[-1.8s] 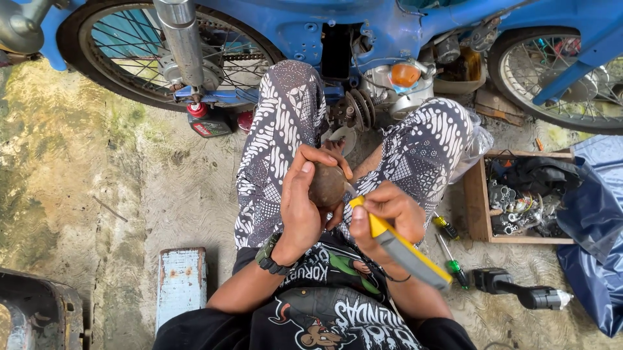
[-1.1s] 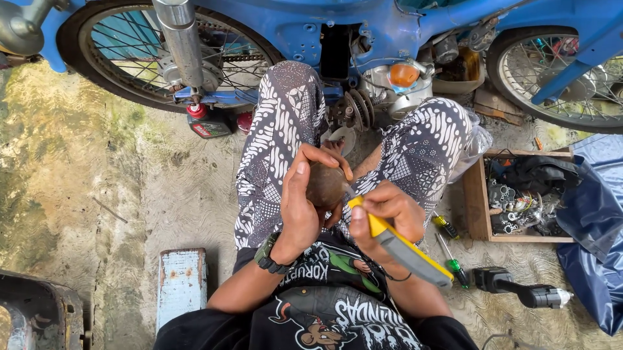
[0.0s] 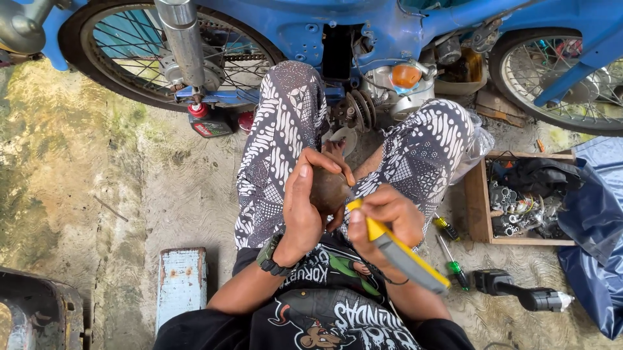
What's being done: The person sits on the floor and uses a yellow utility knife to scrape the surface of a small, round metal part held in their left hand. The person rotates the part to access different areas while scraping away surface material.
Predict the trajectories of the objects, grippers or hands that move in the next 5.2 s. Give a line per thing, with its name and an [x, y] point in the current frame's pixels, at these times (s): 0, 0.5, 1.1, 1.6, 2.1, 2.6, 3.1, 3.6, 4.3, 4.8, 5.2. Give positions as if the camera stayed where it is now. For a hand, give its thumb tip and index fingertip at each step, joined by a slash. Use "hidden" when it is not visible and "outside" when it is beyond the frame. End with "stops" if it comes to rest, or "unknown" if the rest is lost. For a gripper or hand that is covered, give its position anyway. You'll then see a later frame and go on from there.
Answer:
yellow and gray utility knife: [396, 247] [401, 243] [394, 247] [403, 241] [395, 245] [377, 255] [384, 253] [394, 244] [381, 249] [380, 254] [395, 241]
right hand: [356, 207]/[363, 214] [360, 203]/[369, 213] [353, 209]/[365, 217] [362, 202]/[371, 211] [354, 209]/[364, 216] [335, 223]/[345, 229] [343, 216]/[352, 222] [357, 206]/[364, 213] [337, 217]/[347, 222] [341, 217]/[349, 224] [355, 204]/[363, 211]

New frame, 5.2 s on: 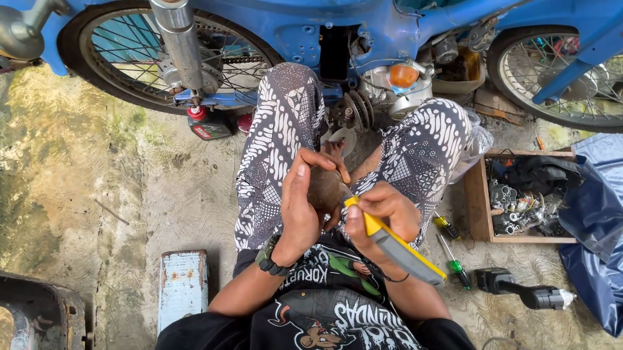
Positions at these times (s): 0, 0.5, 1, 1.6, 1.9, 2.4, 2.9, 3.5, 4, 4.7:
yellow and gray utility knife: [393, 241] [388, 245] [380, 250] [388, 243] [395, 239] [393, 242] [393, 242] [382, 251] [383, 252] [396, 239]
right hand: [353, 204]/[362, 211] [349, 209]/[358, 219] [338, 215]/[348, 224] [348, 207]/[357, 213] [355, 201]/[363, 210] [350, 206]/[361, 211] [354, 205]/[362, 213] [339, 216]/[350, 223] [344, 216]/[353, 222] [354, 203]/[363, 210]

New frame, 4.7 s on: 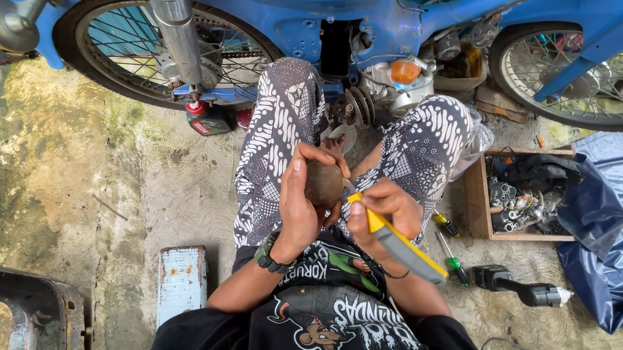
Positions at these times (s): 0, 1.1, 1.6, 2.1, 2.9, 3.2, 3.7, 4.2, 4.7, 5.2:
yellow and gray utility knife: [396, 238] [376, 248] [375, 248] [381, 247] [380, 249] [376, 249] [381, 249] [379, 247] [386, 244] [390, 241]
left hand: [297, 156]/[331, 161] [296, 160]/[326, 166] [295, 159]/[327, 166] [298, 158]/[332, 167] [299, 158]/[335, 169] [299, 160]/[333, 169] [300, 162]/[337, 172] stops
right hand: [355, 202]/[364, 208] [334, 214]/[344, 221] [332, 214]/[343, 220] [337, 209]/[347, 216] [340, 212]/[348, 219] [332, 213]/[343, 222] [336, 213]/[347, 222] [335, 214]/[345, 221] [346, 208]/[354, 215] [348, 205]/[358, 213]

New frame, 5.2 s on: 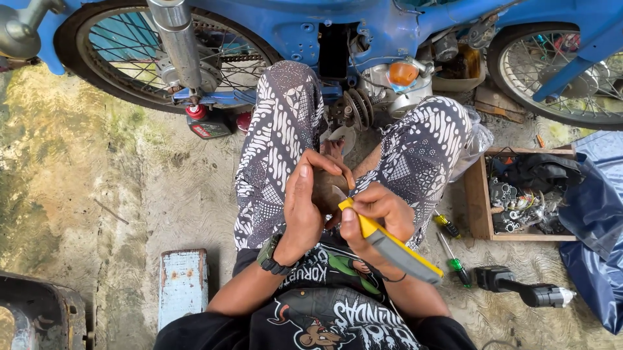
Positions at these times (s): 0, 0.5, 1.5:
right hand: [347, 207]/[357, 214] [348, 204]/[356, 208] [333, 217]/[343, 221]

